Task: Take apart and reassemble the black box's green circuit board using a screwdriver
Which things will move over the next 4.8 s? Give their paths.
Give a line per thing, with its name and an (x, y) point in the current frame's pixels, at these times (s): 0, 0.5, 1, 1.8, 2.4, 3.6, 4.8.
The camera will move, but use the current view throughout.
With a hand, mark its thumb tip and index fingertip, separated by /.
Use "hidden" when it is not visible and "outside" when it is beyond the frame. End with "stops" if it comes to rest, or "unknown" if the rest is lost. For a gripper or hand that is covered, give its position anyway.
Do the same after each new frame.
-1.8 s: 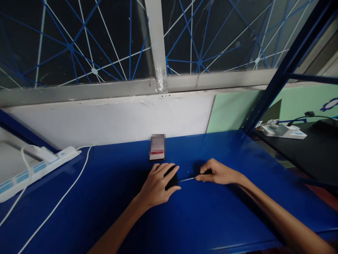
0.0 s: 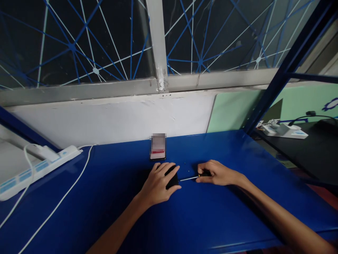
yellow and black screwdriver: (201, 176) (201, 174) (201, 174) (200, 173) (201, 173) (201, 173) (208, 164)
left hand: (179, 186)/(181, 168) (179, 186)/(182, 169) (179, 185)/(181, 170) (179, 185)/(181, 172) (175, 183)/(183, 177) (175, 183)/(183, 175) (174, 183)/(180, 163)
right hand: (197, 183)/(204, 179) (198, 177)/(201, 177) (199, 179)/(199, 177) (197, 174)/(201, 176) (198, 176)/(199, 174) (197, 177)/(204, 174) (204, 165)/(213, 166)

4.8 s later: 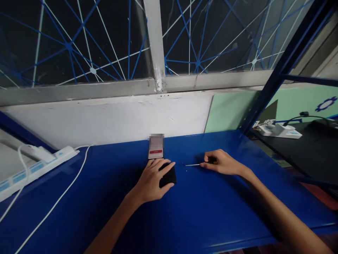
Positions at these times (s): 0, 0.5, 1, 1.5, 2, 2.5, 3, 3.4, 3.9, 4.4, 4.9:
green circuit board on black base plate: (165, 174) (165, 174) (167, 174) (171, 170) (169, 171) (168, 174) (168, 178) (170, 191) (166, 185) (171, 189) (171, 193)
left hand: (172, 183)/(177, 164) (171, 183)/(176, 165) (173, 182)/(176, 166) (182, 178)/(183, 165) (157, 182)/(162, 172) (162, 189)/(162, 174) (164, 192)/(161, 171) (165, 207)/(160, 184) (157, 190)/(159, 182) (153, 182)/(159, 178) (154, 182)/(158, 181)
right hand: (201, 165)/(210, 166) (201, 164)/(209, 165) (202, 160)/(206, 161) (199, 161)/(200, 158) (182, 185)/(178, 165) (183, 182)/(179, 170) (181, 189)/(178, 168) (186, 209)/(182, 179) (184, 186)/(184, 181) (186, 179)/(184, 174) (184, 181)/(185, 180)

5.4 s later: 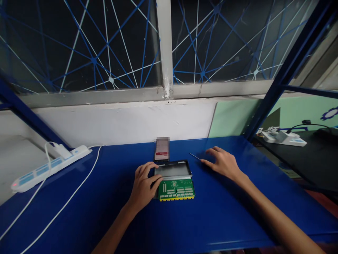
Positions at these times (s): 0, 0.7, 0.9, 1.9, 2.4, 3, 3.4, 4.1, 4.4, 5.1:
yellow and black screwdriver: (204, 162) (201, 155) (192, 158) (188, 165) (184, 168) (190, 167) stops
left hand: (160, 177)/(163, 178) (167, 177)/(170, 173) (181, 174)/(184, 169) (187, 174)/(190, 176) (188, 173)/(185, 176) (187, 176)/(190, 176) stops
right hand: (203, 159)/(207, 155) (196, 151)/(201, 152) (187, 153)/(193, 154) (182, 166)/(186, 163) (181, 171)/(184, 168) (183, 169)/(182, 160) stops

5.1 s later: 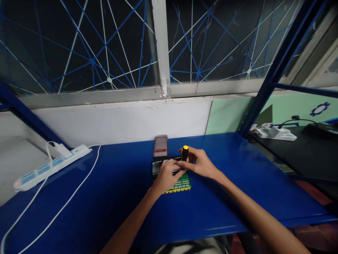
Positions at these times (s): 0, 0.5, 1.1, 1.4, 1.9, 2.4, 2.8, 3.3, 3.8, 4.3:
yellow and black screwdriver: (185, 157) (185, 156) (184, 156) (183, 156) (187, 152) (203, 139) (210, 136) (182, 157) (175, 165) (173, 166)
left hand: (185, 170)/(186, 170) (184, 170)/(187, 171) (184, 170)/(187, 170) (184, 170)/(187, 171) (183, 174)/(186, 174) (187, 167)/(190, 167) (194, 165)/(199, 165) (174, 177)/(177, 175) (176, 182)/(177, 183) (176, 182)/(176, 183)
right hand: (179, 163)/(179, 154) (180, 161)/(179, 153) (180, 161)/(179, 155) (180, 161)/(184, 160) (182, 157)/(182, 152) (198, 141)/(199, 138) (203, 138)/(205, 135) (176, 164)/(182, 164) (169, 172)/(178, 172) (169, 176)/(174, 174)

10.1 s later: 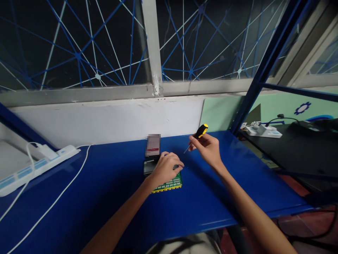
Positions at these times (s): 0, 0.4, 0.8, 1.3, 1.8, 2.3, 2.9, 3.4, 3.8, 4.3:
yellow and black screwdriver: (197, 137) (199, 136) (176, 146) (153, 156) (153, 157) (152, 158) (148, 159) (152, 159) stops
left hand: (181, 168)/(184, 169) (185, 162)/(188, 163) (161, 166)/(164, 164) (153, 172)/(156, 172) stops
right hand: (191, 138)/(192, 140) (193, 137)/(194, 140) (171, 150)/(174, 153) (147, 163)/(154, 165) (148, 164)/(154, 166) (147, 164)/(153, 166) (147, 168)/(148, 166) (147, 167)/(152, 167) stops

